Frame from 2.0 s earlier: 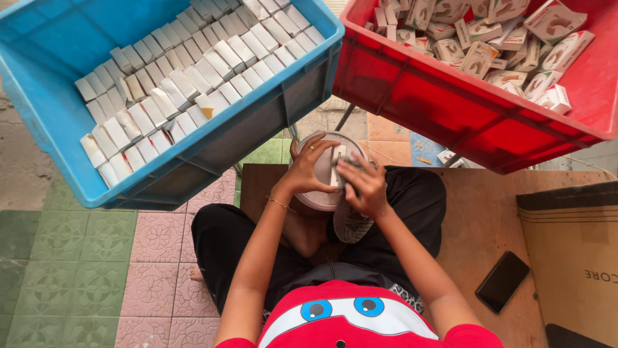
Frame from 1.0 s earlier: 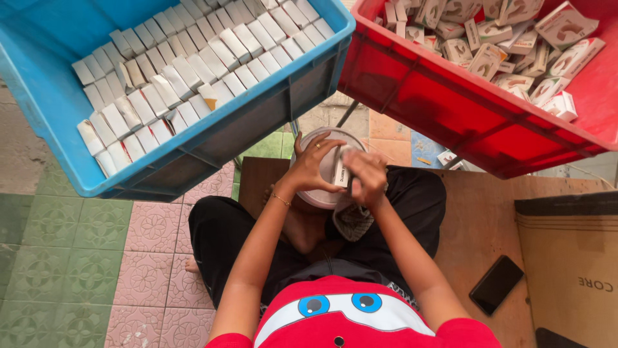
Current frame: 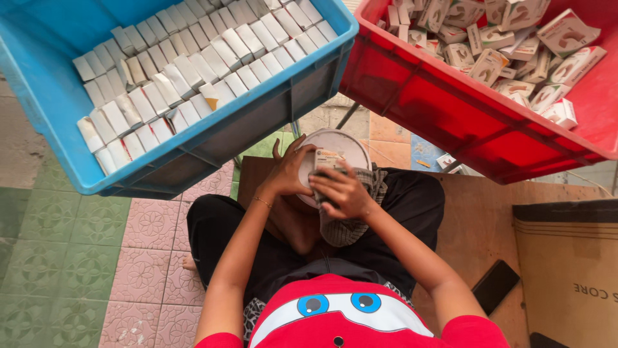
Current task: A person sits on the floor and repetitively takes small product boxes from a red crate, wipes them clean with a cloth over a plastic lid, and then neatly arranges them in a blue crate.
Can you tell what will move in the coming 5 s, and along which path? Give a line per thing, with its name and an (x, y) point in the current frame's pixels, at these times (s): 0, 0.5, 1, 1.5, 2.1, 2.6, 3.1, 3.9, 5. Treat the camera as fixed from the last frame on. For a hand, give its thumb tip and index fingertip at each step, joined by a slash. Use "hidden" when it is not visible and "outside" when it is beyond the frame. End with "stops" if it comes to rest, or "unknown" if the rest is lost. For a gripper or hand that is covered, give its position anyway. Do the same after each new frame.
small white printed product box: (329, 168) (327, 165) (324, 166) (318, 167) (307, 147) outside outside (266, 13) hidden
checkered cloth: (349, 213) (348, 204) (348, 201) (359, 197) (351, 175) stops
left hand: (312, 194)/(317, 149) (320, 191)/(323, 144) (318, 193)/(314, 147) (310, 168)/(293, 147) (304, 159)/(286, 140) (270, 17)/outside outside (277, 2)/(257, 8) outside
right hand: (321, 205)/(309, 185) (331, 177)/(329, 154) (340, 164)/(343, 145) (335, 161)/(335, 147) (325, 150)/(322, 131) (275, 52)/(276, 6) outside (286, 13)/(265, 6) outside

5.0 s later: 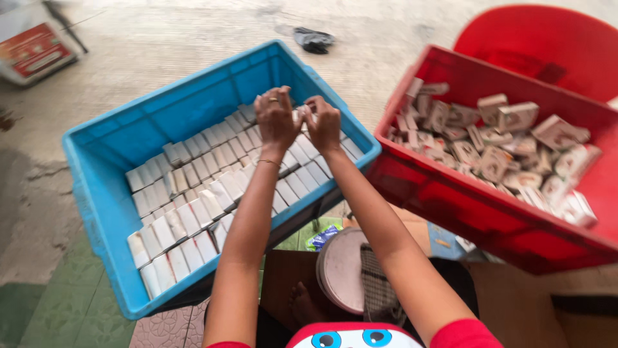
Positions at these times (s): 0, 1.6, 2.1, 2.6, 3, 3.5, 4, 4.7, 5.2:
small white printed product box: (437, 116) (445, 114) (443, 114) (485, 91) (472, 106) (359, 232) (341, 247) (357, 260) (357, 260)
checkered cloth: (379, 285) (379, 285) (379, 285) (379, 285) (379, 285) (379, 285) (391, 294) (390, 303) (387, 303)
left hand: (301, 114)/(286, 86) (457, 101)/(436, 111) (460, 92)/(428, 109) (506, 72)/(491, 80) (457, 111)/(443, 96) (354, 235)/(342, 213) (344, 267)/(320, 239) (352, 285)/(350, 237) (349, 286)/(350, 239)
right hand: (305, 106)/(305, 103) (433, 121)/(448, 117) (448, 106)/(443, 113) (484, 95)/(486, 92) (467, 131)/(483, 104) (368, 248)/(371, 220) (361, 271)/(358, 246) (360, 274)/(351, 258) (352, 278)/(343, 264)

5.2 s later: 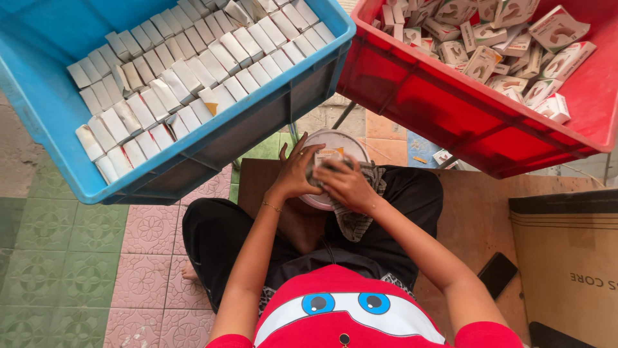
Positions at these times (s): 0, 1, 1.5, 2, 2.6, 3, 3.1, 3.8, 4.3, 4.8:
checkered cloth: (357, 207) (351, 206) (353, 205) (352, 208) (360, 204) (358, 212) (356, 212) (362, 197) (358, 183) (348, 208)
left hand: (322, 192)/(324, 148) (322, 192)/(323, 148) (324, 193)/(324, 146) (324, 193)/(323, 147) (325, 191)/(322, 143) (326, 191)/(322, 145) (324, 191)/(322, 145) (328, 183)/(322, 141) (329, 181)/(323, 137) (330, 190)/(322, 140)
right hand: (324, 184)/(315, 171) (322, 180)/(316, 164) (335, 178)/(331, 163) (325, 187)/(320, 167) (330, 173)/(325, 151) (330, 183)/(319, 167) (328, 191)/(318, 172) (325, 172)/(324, 161) (327, 164)/(324, 157) (325, 184)/(317, 168)

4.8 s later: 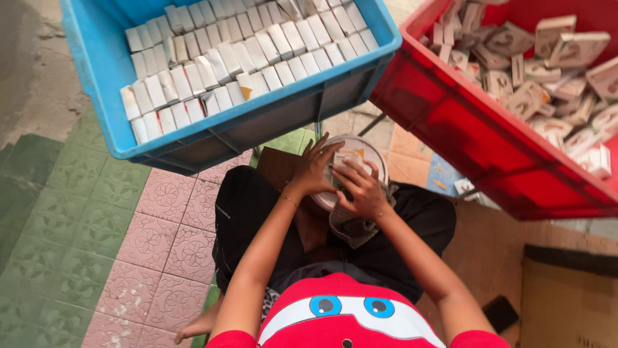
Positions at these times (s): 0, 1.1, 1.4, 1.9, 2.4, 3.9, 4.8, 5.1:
right hand: (337, 188)/(333, 171) (335, 192)/(330, 172) (336, 188)/(330, 173) (348, 176)/(341, 161) (351, 184)/(343, 172) (346, 190)/(347, 167) (335, 185)/(336, 159) (334, 187)/(330, 166)

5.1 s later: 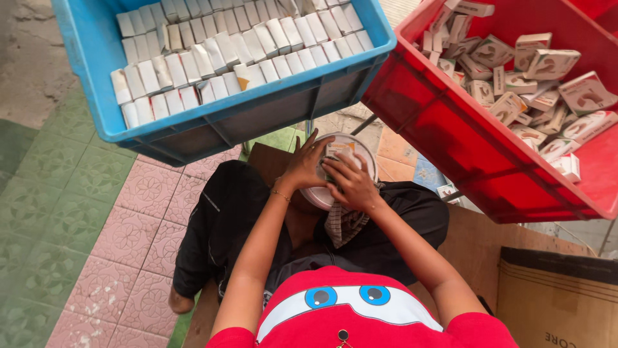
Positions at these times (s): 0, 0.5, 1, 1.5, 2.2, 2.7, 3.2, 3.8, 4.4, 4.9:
small white printed product box: (338, 160) (340, 162) (338, 162) (340, 162) (355, 165) (338, 164) (334, 165) (333, 164) (336, 164) (338, 165)
checkered cloth: (346, 215) (349, 212) (353, 207) (351, 215) (361, 216) (356, 217) (354, 214) (353, 209) (355, 209) (354, 220)
left hand: (330, 188)/(334, 139) (328, 186)/(336, 139) (328, 186)/(336, 139) (327, 188)/(335, 141) (354, 192)/(363, 144) (336, 192)/(343, 145) (331, 191)/(336, 144) (330, 190)/(335, 143) (337, 193)/(343, 144) (332, 193)/(350, 147)
right hand: (327, 182)/(324, 162) (337, 177)/(335, 156) (348, 171)/(344, 153) (341, 183)/(345, 162) (369, 181)/(361, 172) (341, 192)/(335, 171) (336, 184)/(330, 161) (341, 174)/(332, 157) (344, 172)/(341, 155) (339, 196)/(330, 178)

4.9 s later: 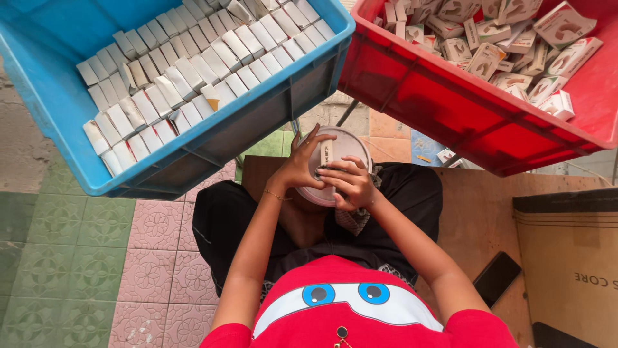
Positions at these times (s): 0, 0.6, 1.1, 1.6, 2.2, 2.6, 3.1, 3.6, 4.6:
left hand: (327, 188)/(333, 139) (322, 188)/(323, 138) (336, 187)/(331, 136) (336, 188)/(331, 138) (337, 190)/(331, 139) (333, 192)/(330, 139) (320, 193)/(316, 145) stops
right hand: (334, 191)/(321, 175) (323, 183)/(312, 177) (334, 166)/(320, 156) (336, 174)/(323, 171) (337, 173)/(323, 166) (333, 166)/(320, 150) (317, 184)/(312, 163) (321, 186)/(314, 170) (328, 176)/(322, 162)

